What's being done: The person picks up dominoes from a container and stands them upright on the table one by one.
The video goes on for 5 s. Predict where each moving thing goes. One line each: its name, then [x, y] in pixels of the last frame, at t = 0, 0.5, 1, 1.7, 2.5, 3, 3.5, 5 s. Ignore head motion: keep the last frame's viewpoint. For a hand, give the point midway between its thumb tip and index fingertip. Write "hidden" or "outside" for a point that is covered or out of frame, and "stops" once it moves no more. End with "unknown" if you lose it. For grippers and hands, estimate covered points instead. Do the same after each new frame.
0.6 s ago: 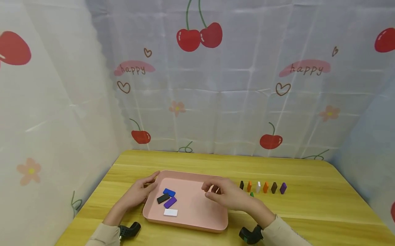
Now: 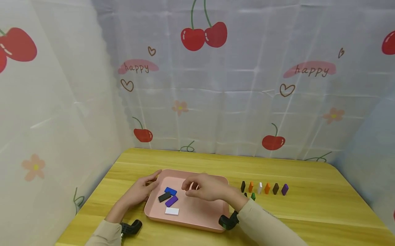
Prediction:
blue domino: [170, 191] [170, 191] [171, 191] [176, 189] [179, 189] [180, 190] [182, 186] [215, 203]
right hand: [186, 193] [177, 194] [178, 192] [181, 191] [179, 192] [180, 191] [182, 188] [214, 207]

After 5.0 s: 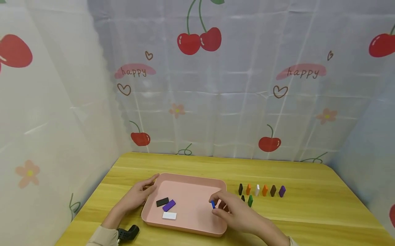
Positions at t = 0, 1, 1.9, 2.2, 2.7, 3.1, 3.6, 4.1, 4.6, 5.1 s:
blue domino: [214, 204] [245, 212] [260, 205] [259, 199] stops
right hand: [213, 208] [243, 213] [258, 204] [258, 198] [259, 199] [259, 200] [258, 200] [260, 196] [247, 197] [221, 199]

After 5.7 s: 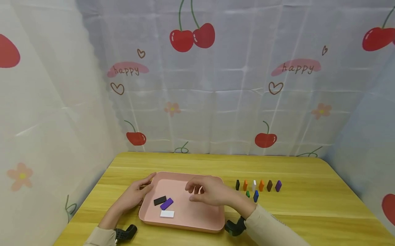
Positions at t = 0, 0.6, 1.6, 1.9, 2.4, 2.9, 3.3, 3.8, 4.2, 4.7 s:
purple domino: [167, 204] [167, 204] [169, 203] [173, 200] [172, 199] [172, 199] [172, 198] [176, 194] [178, 193] [186, 193]
right hand: [190, 196] [176, 198] [172, 203] [175, 200] [171, 202] [171, 202] [172, 200] [174, 196] [177, 195] [186, 196]

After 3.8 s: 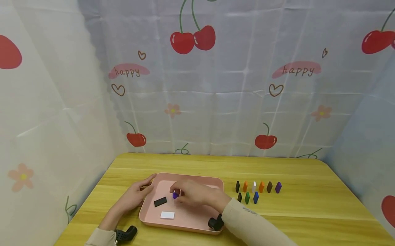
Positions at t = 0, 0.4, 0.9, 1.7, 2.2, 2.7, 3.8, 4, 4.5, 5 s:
purple domino: [176, 195] [178, 194] [186, 195] [205, 201] [216, 205] [224, 208] [244, 212] [247, 212] [261, 208] [267, 204]
right hand: [174, 197] [177, 197] [186, 198] [204, 204] [215, 207] [223, 209] [242, 212] [246, 212] [259, 206] [265, 202]

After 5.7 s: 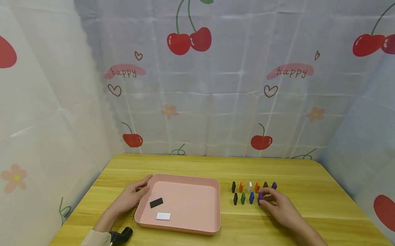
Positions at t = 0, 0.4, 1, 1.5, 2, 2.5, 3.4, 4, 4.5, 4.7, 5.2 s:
white domino: [163, 216] [163, 216] [163, 216] [163, 216] [163, 216] [163, 216] [163, 216] [163, 216] [163, 216] [162, 217] [168, 210]
right hand: [260, 197] [260, 197] [261, 196] [253, 189] [223, 194] [204, 192] [181, 191] [170, 204] [169, 210] [169, 212] [171, 208]

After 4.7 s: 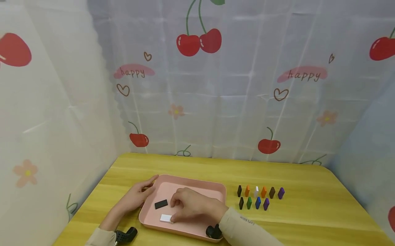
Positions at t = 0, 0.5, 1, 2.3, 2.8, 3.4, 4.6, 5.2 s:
white domino: [167, 218] [173, 212] [177, 206] [177, 204] [177, 200] [186, 194] [215, 205] [232, 212]
right hand: [174, 213] [176, 210] [180, 206] [174, 207] [175, 201] [184, 196] [215, 208] [230, 212]

